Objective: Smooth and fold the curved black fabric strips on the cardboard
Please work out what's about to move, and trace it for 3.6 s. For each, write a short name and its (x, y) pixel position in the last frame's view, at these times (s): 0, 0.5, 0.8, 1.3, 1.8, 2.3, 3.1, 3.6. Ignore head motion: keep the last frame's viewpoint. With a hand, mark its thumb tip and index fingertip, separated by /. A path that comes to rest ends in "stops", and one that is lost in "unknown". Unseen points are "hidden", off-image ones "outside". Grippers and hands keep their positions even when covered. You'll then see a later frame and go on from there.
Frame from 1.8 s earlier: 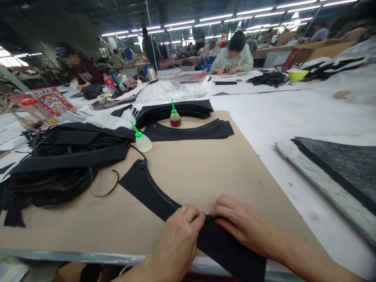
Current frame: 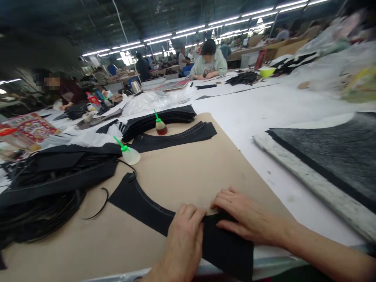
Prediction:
curved black fabric strip: (172, 222) (177, 226) stops
left hand: (199, 223)/(213, 216) (210, 221)/(223, 220) (211, 229)/(222, 217) (211, 232)/(225, 214) (210, 231)/(226, 216) (215, 231)/(230, 211) (216, 232)/(234, 213) (218, 230)/(235, 213)
right hand: (222, 224)/(217, 218) (227, 218)/(224, 220) (232, 214)/(226, 220) (238, 218)/(227, 219) (244, 215)/(230, 214) (241, 217)/(233, 215) (257, 217)/(239, 214) (260, 227)/(234, 215)

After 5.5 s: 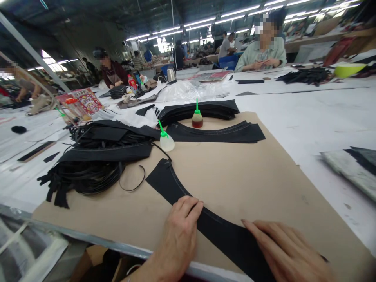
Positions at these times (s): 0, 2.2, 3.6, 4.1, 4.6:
curved black fabric strip: (220, 233) (194, 215) (189, 224) (188, 236) (185, 244)
left hand: (192, 214)/(206, 205) (167, 194)/(179, 186) (166, 206)/(179, 215) (174, 213)/(174, 202) (178, 217)/(175, 209)
right hand: (272, 249)/(247, 225) (205, 211)/(194, 202) (181, 202)/(190, 208) (188, 213)/(187, 216) (188, 215)/(182, 221)

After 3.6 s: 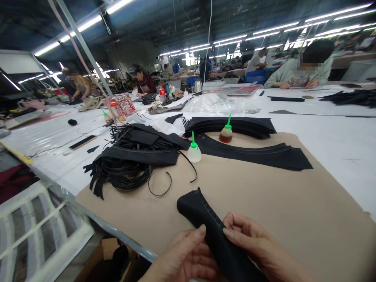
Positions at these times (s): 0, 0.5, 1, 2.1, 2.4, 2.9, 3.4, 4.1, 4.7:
curved black fabric strip: (230, 255) (230, 271) (226, 279) (226, 279) (224, 281) outside outside stops
left hand: (204, 226)/(213, 239) (216, 238)/(209, 223) (217, 242)/(210, 231) (215, 241)/(212, 237) (212, 243)/(205, 236) (211, 242)/(205, 236) unknown
right hand: (224, 228)/(229, 235) (228, 242)/(226, 245) (227, 243)/(219, 248) (229, 244)/(220, 249) (230, 245)/(220, 250) (229, 248)/(219, 261) (227, 250)/(220, 262) (231, 248)/(222, 255) (227, 249)/(221, 260)

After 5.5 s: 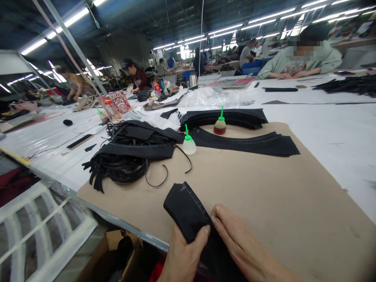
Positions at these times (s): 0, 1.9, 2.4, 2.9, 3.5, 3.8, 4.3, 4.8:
curved black fabric strip: (216, 252) (239, 145) (226, 141) (247, 145) stops
left hand: (204, 225)/(197, 218) (208, 126)/(207, 128) (232, 145)/(227, 139) unknown
right hand: (214, 218)/(213, 230) (277, 141)/(272, 140) (275, 145)/(274, 141) unknown

